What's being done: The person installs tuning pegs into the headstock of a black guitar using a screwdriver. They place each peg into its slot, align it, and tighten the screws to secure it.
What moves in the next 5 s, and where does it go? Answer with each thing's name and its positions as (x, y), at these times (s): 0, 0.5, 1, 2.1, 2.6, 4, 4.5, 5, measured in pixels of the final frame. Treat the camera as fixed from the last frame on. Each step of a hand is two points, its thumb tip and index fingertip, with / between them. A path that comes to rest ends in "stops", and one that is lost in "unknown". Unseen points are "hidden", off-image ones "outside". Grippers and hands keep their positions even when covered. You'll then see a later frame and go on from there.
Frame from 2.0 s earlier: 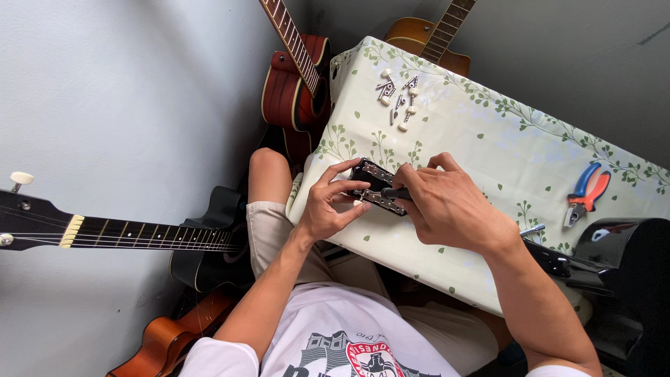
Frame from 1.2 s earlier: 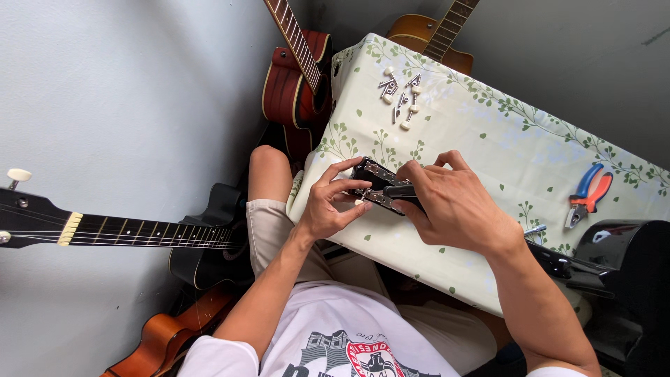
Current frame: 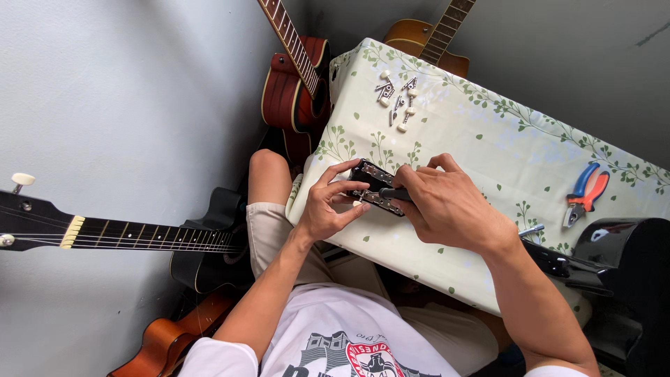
left hand: (369, 207)/(367, 185) (369, 207)/(368, 185) (369, 207)/(368, 185) (368, 204)/(369, 182) (369, 194)/(367, 185) (364, 195)/(369, 185) stops
right hand: (403, 203)/(403, 193) (395, 199)/(406, 192) (396, 201)/(402, 190) (361, 198)/(378, 220) (377, 180)/(405, 205) (359, 210)/(398, 220) (363, 206)/(404, 193) (365, 202)/(404, 198)

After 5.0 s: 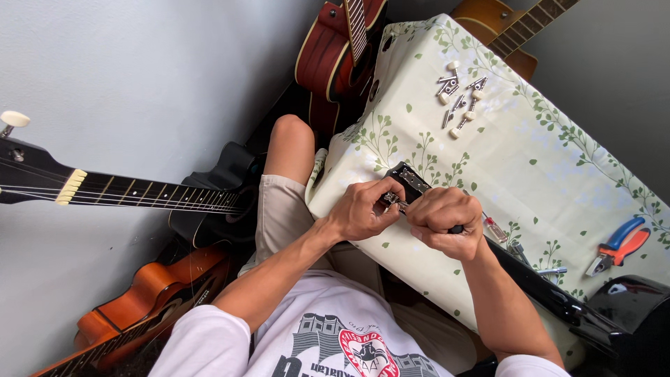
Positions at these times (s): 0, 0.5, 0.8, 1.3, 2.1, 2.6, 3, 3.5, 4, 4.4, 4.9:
black-handled screwdriver: (435, 221) (436, 222) (437, 225) (438, 227) (442, 231) (521, 265) (538, 251) (519, 234) stops
left hand: (396, 206)/(401, 199) (395, 206)/(400, 200) (394, 207)/(399, 201) (393, 207)/(399, 201) (395, 209)/(401, 205) (402, 215)/(407, 204) (396, 218)/(412, 182) (403, 218)/(398, 222) (392, 204)/(399, 216) (404, 221)/(397, 215) (406, 217)/(392, 214)
right hand: (409, 230)/(455, 237) (406, 221)/(448, 239) (407, 220)/(448, 244) (414, 213)/(445, 244) (418, 210)/(442, 246) (508, 266)/(498, 269) (525, 236)/(523, 226) (509, 223)/(512, 220) stops

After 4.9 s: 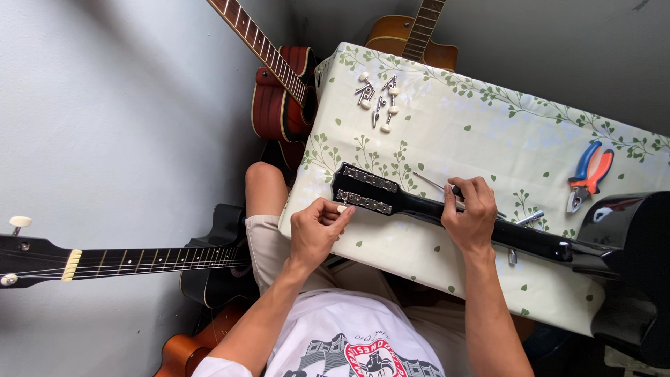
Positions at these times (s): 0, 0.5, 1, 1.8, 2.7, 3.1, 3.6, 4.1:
black-handled screwdriver: (459, 193) (458, 195) (457, 199) (457, 196) (455, 199) (455, 211) (398, 231) (393, 227)
tuning peg with cream button: (365, 101) (365, 101) (365, 101) (361, 108) (359, 103) (350, 200) (365, 215) (363, 213)
left hand: (351, 212)/(341, 213) (332, 144)/(326, 153) (369, 108)/(361, 103) (369, 106)/(364, 100) (368, 100)/(367, 92) (353, 205)/(349, 196) (368, 219)/(352, 221) (369, 218)/(352, 221)
right hand: (449, 186)/(448, 182) (449, 186)/(448, 187) (448, 188)/(447, 190) (450, 186)/(447, 188) (443, 186)/(444, 190) (443, 191)/(442, 196) (377, 214)/(374, 204) (372, 209)/(370, 201)

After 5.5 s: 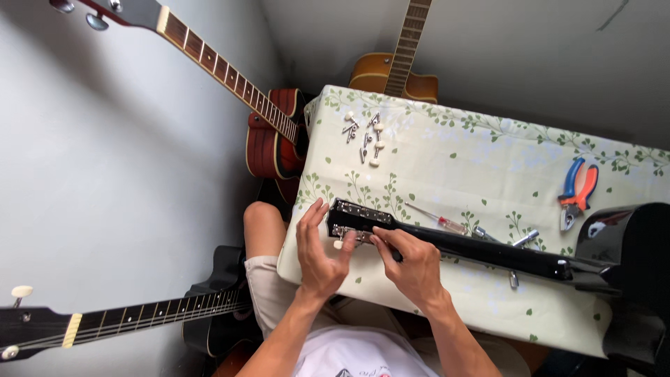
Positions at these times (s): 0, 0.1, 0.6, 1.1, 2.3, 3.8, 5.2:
black-handled screwdriver: (397, 254) (404, 243) (389, 147) (382, 142) (444, 223) (458, 224) (455, 223)
tuning peg with cream button: (361, 240) (355, 245) (355, 245) (355, 245) (355, 245) (355, 245) (333, 256)
small metal tuner post: (347, 130) (347, 130) (347, 130) (342, 129) (352, 172) hidden hidden
left hand: (353, 233)/(329, 206) (339, 210)/(329, 197) (348, 139)/(339, 136) (348, 141)/(342, 138) (345, 176)/(340, 175) (339, 260)/(330, 253) (330, 257)/(325, 255)
right hand: (375, 235)/(371, 235) (377, 226)/(377, 224) (359, 140)/(358, 135) (352, 138)/(354, 134) (427, 219)/(431, 217) (425, 229)/(426, 228) (377, 264)/(373, 258)

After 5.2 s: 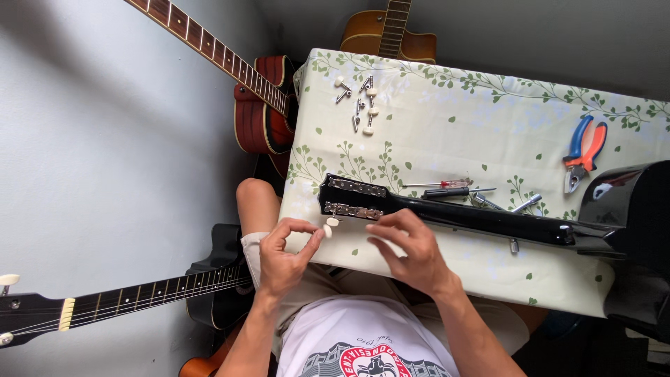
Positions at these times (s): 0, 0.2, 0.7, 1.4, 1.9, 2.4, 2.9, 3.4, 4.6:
tuning peg with cream button: (327, 230) (338, 242) (357, 218) (355, 219) (351, 220) (352, 220) (353, 227) stops
left hand: (322, 232)/(317, 231) (338, 246)/(331, 234) (339, 204)/(332, 189) (338, 201)/(327, 180) (337, 202)/(326, 180) (304, 195)/(310, 179) (331, 218)/(327, 207) (322, 219)/(319, 216) (345, 221)/(350, 226)
right hand: (371, 237)/(366, 231) (339, 252)/(338, 239) (350, 224)/(357, 214) (350, 227)/(357, 210) (347, 226)/(354, 210) (360, 227)/(357, 210) (381, 228)/(390, 184) (376, 225)/(380, 178) (383, 229)/(386, 180)

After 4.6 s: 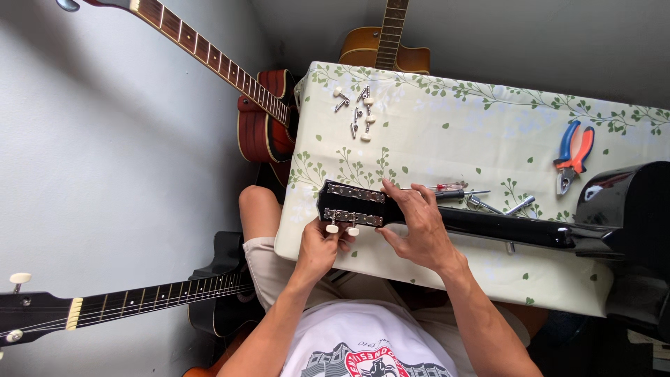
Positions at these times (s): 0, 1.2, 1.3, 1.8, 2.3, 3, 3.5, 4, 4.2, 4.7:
left hand: (345, 223)/(349, 228) (348, 232)/(342, 220) (338, 239)/(339, 212) (333, 204)/(353, 214) (329, 204)/(347, 214) (330, 189)/(350, 200) (324, 191)/(341, 200) (330, 192)/(350, 204) (329, 192)/(350, 205) (333, 191)/(353, 208)
right hand: (381, 229)/(383, 180) (380, 228)/(384, 177) (381, 228)/(385, 178) (379, 229)/(387, 178) (394, 228)/(400, 190) (416, 229)/(417, 231) (370, 222)/(368, 221) (357, 213)/(354, 214) stops

